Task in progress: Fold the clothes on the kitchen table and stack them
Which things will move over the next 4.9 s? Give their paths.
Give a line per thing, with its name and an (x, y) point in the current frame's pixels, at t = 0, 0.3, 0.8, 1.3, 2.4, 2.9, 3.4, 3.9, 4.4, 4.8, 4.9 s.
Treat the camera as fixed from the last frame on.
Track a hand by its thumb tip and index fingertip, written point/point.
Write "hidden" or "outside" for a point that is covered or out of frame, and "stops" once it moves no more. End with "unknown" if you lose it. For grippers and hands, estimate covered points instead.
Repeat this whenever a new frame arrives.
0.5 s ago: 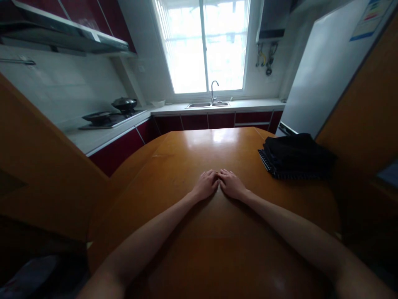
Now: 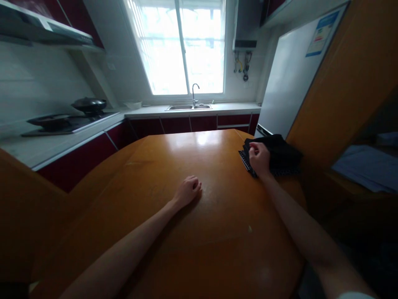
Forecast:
black garment with white stripe marks: (275, 149) (275, 149) (268, 150) (270, 144) (243, 162) (227, 173) (179, 193) (187, 208) (170, 201) (170, 195) (171, 196)
left hand: (201, 183)/(195, 189) (202, 184)/(197, 190) (202, 184)/(197, 190) (201, 181)/(200, 185) (207, 174)/(209, 169) (199, 197)/(200, 202) (116, 194)/(129, 182) (175, 196)/(182, 187) (160, 178)/(163, 181) (148, 175)/(151, 175) (165, 186)/(163, 185)
right hand: (253, 150)/(249, 146) (287, 155)/(294, 151) (290, 155)/(291, 149) (262, 150)/(257, 147) (223, 177)/(222, 176) (245, 169)/(234, 160) (200, 217)/(191, 218) (203, 190)/(198, 191) (189, 235)/(178, 228) (189, 222)/(183, 228) (193, 215)/(187, 220)

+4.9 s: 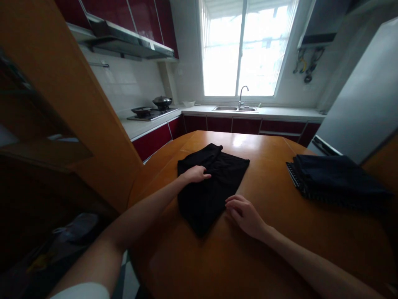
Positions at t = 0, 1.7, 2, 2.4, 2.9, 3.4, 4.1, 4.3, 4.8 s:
black garment with white stripe marks: (210, 184) (181, 68) (187, 133) (179, 158) (188, 156) (189, 187) (175, 176) (175, 165) (176, 157)
left hand: (207, 174)/(206, 173) (181, 125)/(184, 122) (170, 150)/(176, 149) (161, 169)/(163, 169) (190, 154)/(184, 148) (187, 193)/(193, 181) (193, 158)/(190, 156) (195, 150)/(193, 147) (200, 167)/(199, 161)
right hand: (231, 208)/(225, 210) (238, 199)/(234, 209) (235, 202)/(233, 211) (233, 204)/(233, 211) (233, 204)/(232, 210) (234, 203)/(233, 209) (232, 206)/(232, 213) stops

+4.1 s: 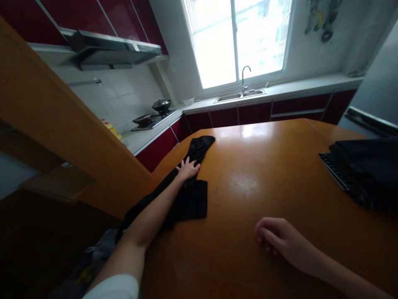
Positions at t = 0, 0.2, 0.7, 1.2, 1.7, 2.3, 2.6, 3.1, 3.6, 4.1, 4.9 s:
black garment with white stripe marks: (183, 189) (182, 175) (179, 171) (176, 178) stops
navy blue garment: (370, 163) (370, 163) (370, 163) (370, 163) outside (362, 164) (277, 191) (267, 183) (255, 190) (263, 205) (270, 181)
left hand: (200, 164)/(197, 161) (201, 153)/(199, 150) (209, 176)/(207, 167) (173, 167)/(175, 153) (192, 166)/(192, 160) (230, 187)/(231, 176) (244, 223)/(255, 201) (237, 208)/(238, 202) (219, 181)/(222, 179) (206, 170)/(203, 161) (220, 183)/(223, 184)
right hand: (258, 233)/(259, 241) (257, 231)/(256, 240) (260, 231)/(256, 238) (261, 218)/(255, 218) (363, 170)/(378, 167) (316, 182)/(311, 182) (257, 260)/(242, 232) (304, 197)/(291, 180) (311, 206)/(300, 203) (310, 174)/(302, 167) (322, 176)/(315, 175)

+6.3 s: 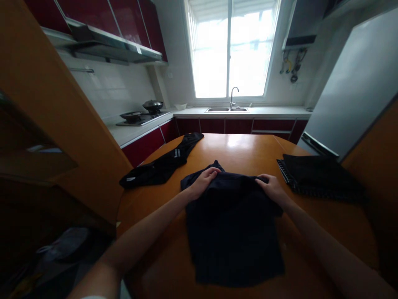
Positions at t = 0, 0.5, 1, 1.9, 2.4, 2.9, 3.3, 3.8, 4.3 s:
navy blue garment: (233, 221) (233, 231) (207, 200) (175, 161) (166, 163) stops
plain black garment: (322, 174) (322, 174) (322, 174) (322, 174) (322, 174) (322, 174) (324, 168) (276, 161) (239, 189)
left hand: (217, 171)/(221, 173) (221, 188)/(222, 188) unknown
right hand: (255, 180)/(254, 180) (256, 183)/(252, 185) (268, 170)/(265, 172) (255, 182)/(253, 182) (250, 188)/(248, 187) (271, 171)/(269, 169) (297, 174)/(306, 173) (285, 161)/(283, 165) (258, 181)/(257, 176)

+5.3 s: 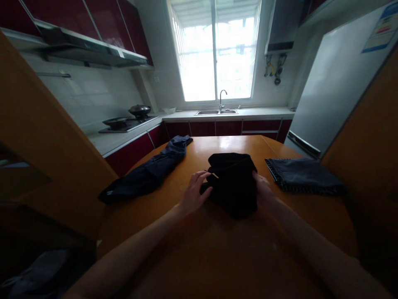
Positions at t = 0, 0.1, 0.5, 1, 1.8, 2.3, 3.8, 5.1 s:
plain black garment: (234, 183) (238, 181) (236, 182) (218, 179) (220, 181) (222, 212) (172, 131) (154, 168)
left hand: (207, 187)/(209, 174) (214, 198)/(219, 181) (197, 194)/(206, 196) (197, 182)/(202, 181) (196, 176)/(200, 171) (207, 193)/(212, 186) (136, 134)/(139, 129) (161, 160)/(161, 155)
right hand: (250, 170)/(245, 174) (259, 168)/(253, 168) (264, 167)/(261, 170) (238, 175)/(235, 173) (222, 205)/(218, 208) (227, 191)/(223, 187) (241, 176)/(241, 179) (253, 169)/(250, 167)

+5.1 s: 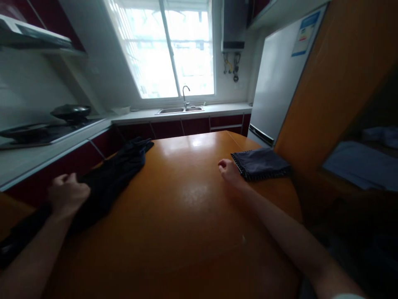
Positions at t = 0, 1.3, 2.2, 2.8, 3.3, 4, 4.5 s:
grey-blue shorts: (261, 161) (241, 164) (200, 190) (199, 208) (196, 209) (190, 203) (184, 205)
left hand: (103, 179)/(103, 172) (171, 200)/(174, 189) (156, 193)/(156, 196) (153, 195)/(156, 191) (181, 222)/(183, 219) (129, 190)/(134, 189) (179, 212)/(186, 209)
right hand: (220, 167)/(217, 166) (219, 169)/(216, 171) (217, 195)/(217, 200) (193, 231)/(197, 230) (192, 201)/(198, 205) (226, 165)/(226, 168) (194, 197)/(198, 198)

